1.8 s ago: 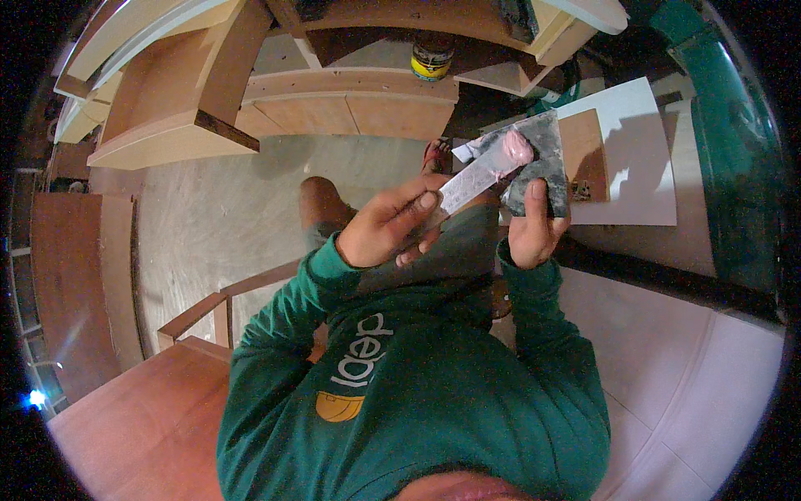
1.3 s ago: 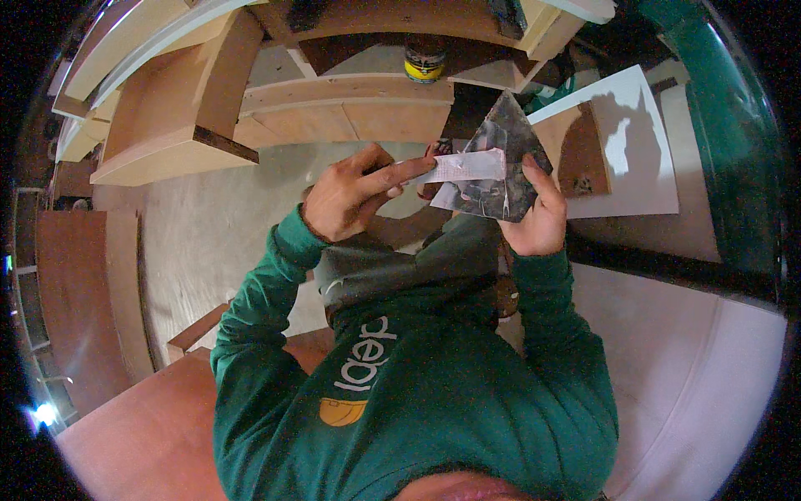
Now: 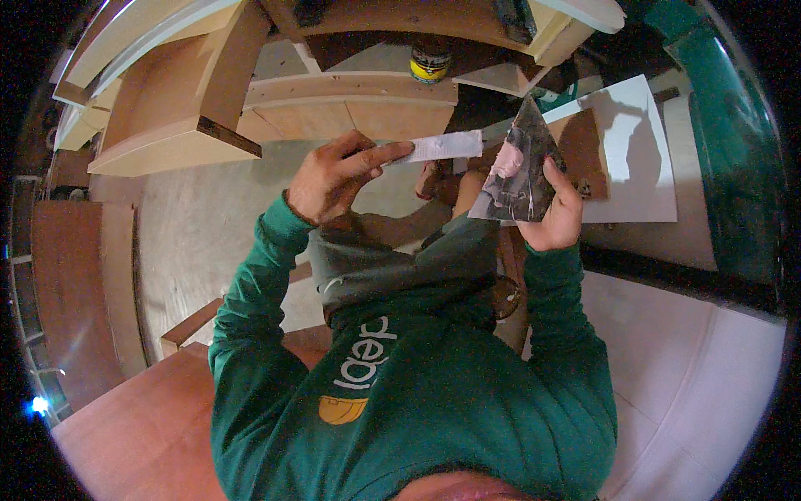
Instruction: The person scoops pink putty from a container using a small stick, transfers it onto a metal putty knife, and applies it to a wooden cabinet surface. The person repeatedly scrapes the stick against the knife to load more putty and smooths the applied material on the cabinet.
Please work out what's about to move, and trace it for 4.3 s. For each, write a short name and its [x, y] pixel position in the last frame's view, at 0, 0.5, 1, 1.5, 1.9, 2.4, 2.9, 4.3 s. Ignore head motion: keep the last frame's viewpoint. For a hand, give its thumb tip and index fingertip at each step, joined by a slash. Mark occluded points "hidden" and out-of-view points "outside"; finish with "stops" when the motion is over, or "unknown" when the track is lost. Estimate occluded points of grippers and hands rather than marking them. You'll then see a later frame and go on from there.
narrow flat metal ruler stick: [413, 150] [431, 170] [473, 156] [396, 141] [384, 149] [400, 147] [404, 144] [434, 157]
wide dark metal putty knife blade: [519, 173] [513, 183] [503, 175] [520, 172] [508, 172] [508, 165] stops
left hand: [373, 171]/[403, 145] [413, 168]/[410, 183] [421, 185]/[466, 151] [356, 173]/[394, 141] [336, 196]/[403, 146] [348, 200]/[422, 145] [353, 206]/[429, 149] [391, 184]/[428, 155]
right hand: [549, 160]/[538, 143] [541, 166]/[519, 147] [534, 162]/[518, 145] [551, 162]/[535, 138] [540, 159]/[520, 140] [534, 154]/[517, 138] stops

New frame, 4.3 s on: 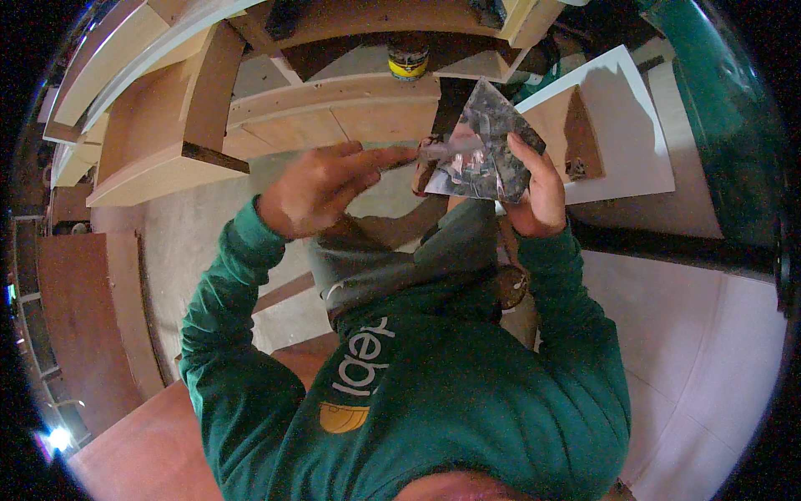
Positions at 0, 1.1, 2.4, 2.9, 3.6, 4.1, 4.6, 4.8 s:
narrow flat metal ruler stick: [413, 154] [407, 169] [398, 179] [434, 182] [448, 188] [424, 141] [406, 138] [409, 120]
wide dark metal putty knife blade: [488, 150] [491, 157] [530, 129] [534, 143] [528, 134] [512, 139] [524, 154] [535, 148]
left hand: [373, 186]/[407, 153] [380, 187]/[418, 156] [364, 203]/[385, 177] [407, 198]/[425, 180] [422, 197]/[441, 180] [384, 168]/[419, 131] [370, 155]/[403, 129] [378, 149]/[407, 116]
right hand: [512, 139]/[495, 123] [518, 142]/[509, 136] [551, 143]/[553, 117] [544, 160]/[550, 130] [543, 152]/[544, 127] [552, 132]/[526, 108] [549, 148]/[530, 128] [568, 142]/[545, 119]

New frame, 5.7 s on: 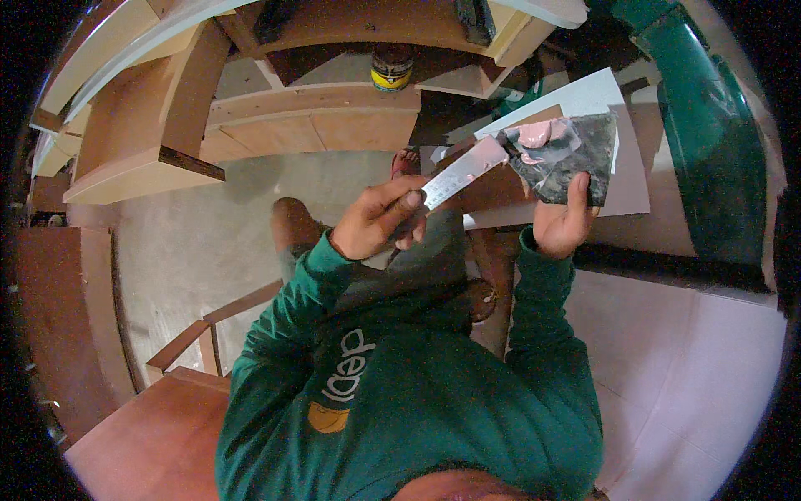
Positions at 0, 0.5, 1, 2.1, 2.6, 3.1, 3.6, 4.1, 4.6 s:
narrow flat metal ruler stick: [438, 189] [457, 181] [505, 211] [497, 188] [476, 148] [474, 147] [476, 115] [477, 114] [487, 111]
wide dark metal putty knife blade: [561, 155] [588, 161] [605, 159] [570, 176] [551, 173] [537, 180] [552, 152] [585, 157] [561, 155]
left hand: [413, 194]/[432, 182] [439, 190]/[458, 183] [489, 216]/[502, 214] [483, 188]/[495, 192] [454, 163]/[470, 150] [418, 153]/[463, 139] [431, 127]/[484, 112] [453, 132]/[479, 110] [473, 119]/[484, 109]
right hand: [573, 177]/[584, 149] [601, 185]/[598, 160] [615, 196]/[611, 160] [572, 199]/[572, 179] [577, 181]/[563, 157] [564, 175]/[545, 156] [568, 153]/[562, 139] [598, 169]/[605, 154] [585, 162]/[575, 146]

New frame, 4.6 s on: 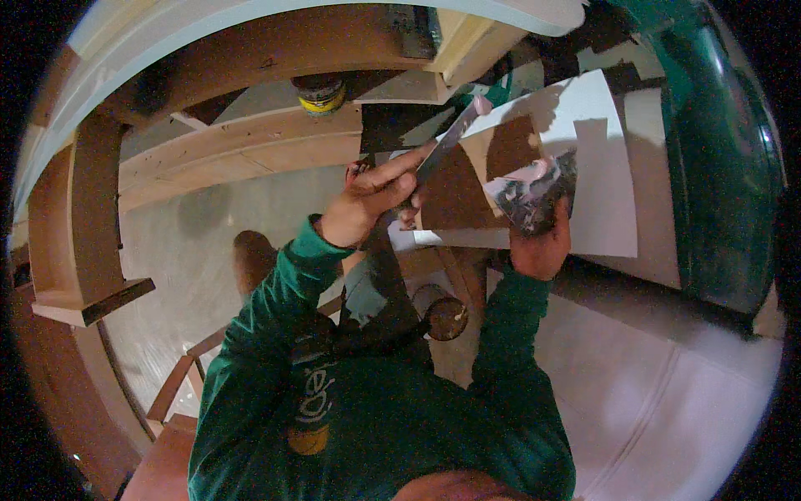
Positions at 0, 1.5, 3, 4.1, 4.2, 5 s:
narrow flat metal ruler stick: [432, 159] [466, 133] [472, 121] [418, 112] [420, 108] [445, 107]
wide dark metal putty knife blade: [534, 190] [557, 237] [548, 241] [545, 243] [545, 242] [534, 243]
left hand: [411, 178]/[430, 152] [481, 154]/[454, 114] [496, 145]/[462, 107] [430, 123]/[435, 110] [429, 120]/[435, 107] [452, 122]/[443, 97]
right hand: [564, 202]/[552, 177] [574, 247]/[566, 230] [565, 252]/[556, 231] [563, 251]/[555, 231] [562, 250]/[554, 231] [553, 250]/[544, 229]

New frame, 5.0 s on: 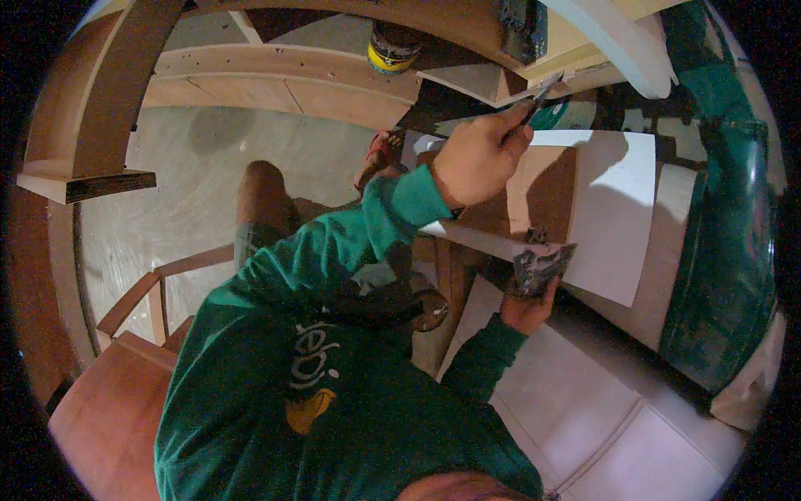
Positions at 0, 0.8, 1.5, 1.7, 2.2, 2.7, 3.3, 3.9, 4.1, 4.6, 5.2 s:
narrow flat metal ruler stick: [522, 115] [511, 111] [536, 139] [539, 149] [557, 126] [468, 223] [490, 243] [522, 248] [520, 172] [562, 122] [561, 124]
wide dark metal putty knife blade: [541, 267] [540, 269] [540, 264] [537, 267] [536, 265] [579, 255] [587, 256] [573, 256] [563, 243] [548, 257] [543, 258]
left hand: [525, 131]/[521, 105] [513, 130]/[511, 117] [543, 155]/[535, 122] [540, 170]/[534, 134] [566, 157]/[551, 122] [448, 225]/[467, 208] [473, 235]/[497, 225] [491, 239]/[523, 230] [495, 184]/[518, 163] [562, 151]/[555, 113] [560, 157]/[552, 112]
right hand: [556, 279]/[553, 258] [554, 280]/[549, 262] [554, 278]/[547, 256] [553, 280]/[548, 257] [552, 279]/[544, 257] [581, 279]/[591, 261] [586, 290]/[598, 267] [573, 266]/[581, 255] [562, 258]/[566, 250] [540, 268]/[544, 263] [544, 270]/[537, 266]

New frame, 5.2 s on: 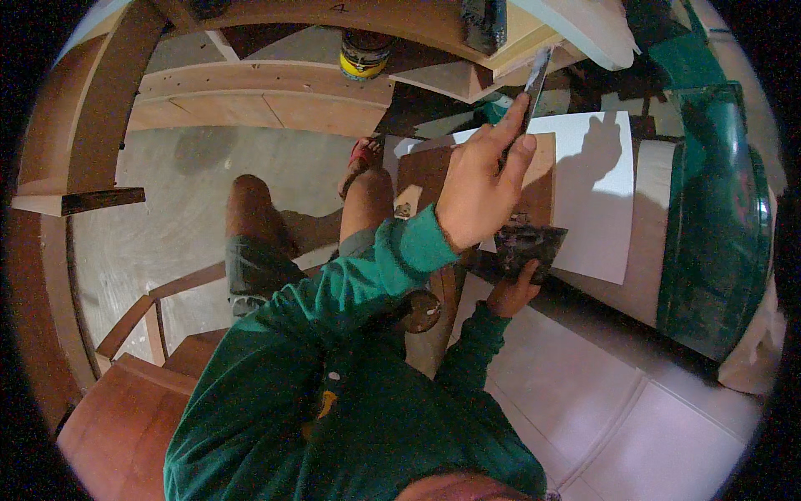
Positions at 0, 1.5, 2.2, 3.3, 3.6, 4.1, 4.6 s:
narrow flat metal ruler stick: [527, 110] [508, 113] [482, 123] [492, 127] [485, 135] [443, 179] [457, 221]
wide dark metal putty knife blade: [529, 249] [525, 250] [523, 251] [526, 253] [525, 249] [526, 241] [498, 236]
left hand: [528, 143]/[517, 101] [517, 142]/[504, 102] [489, 149]/[479, 116] [497, 149]/[487, 118] [484, 163]/[478, 132] [419, 186]/[443, 169] [398, 213]/[456, 215]
right hand: [530, 262]/[524, 258] [519, 263]/[524, 258] [516, 265]/[524, 260] [525, 265]/[527, 262] [528, 260]/[526, 258] [534, 257]/[538, 245] [529, 236]/[516, 212]

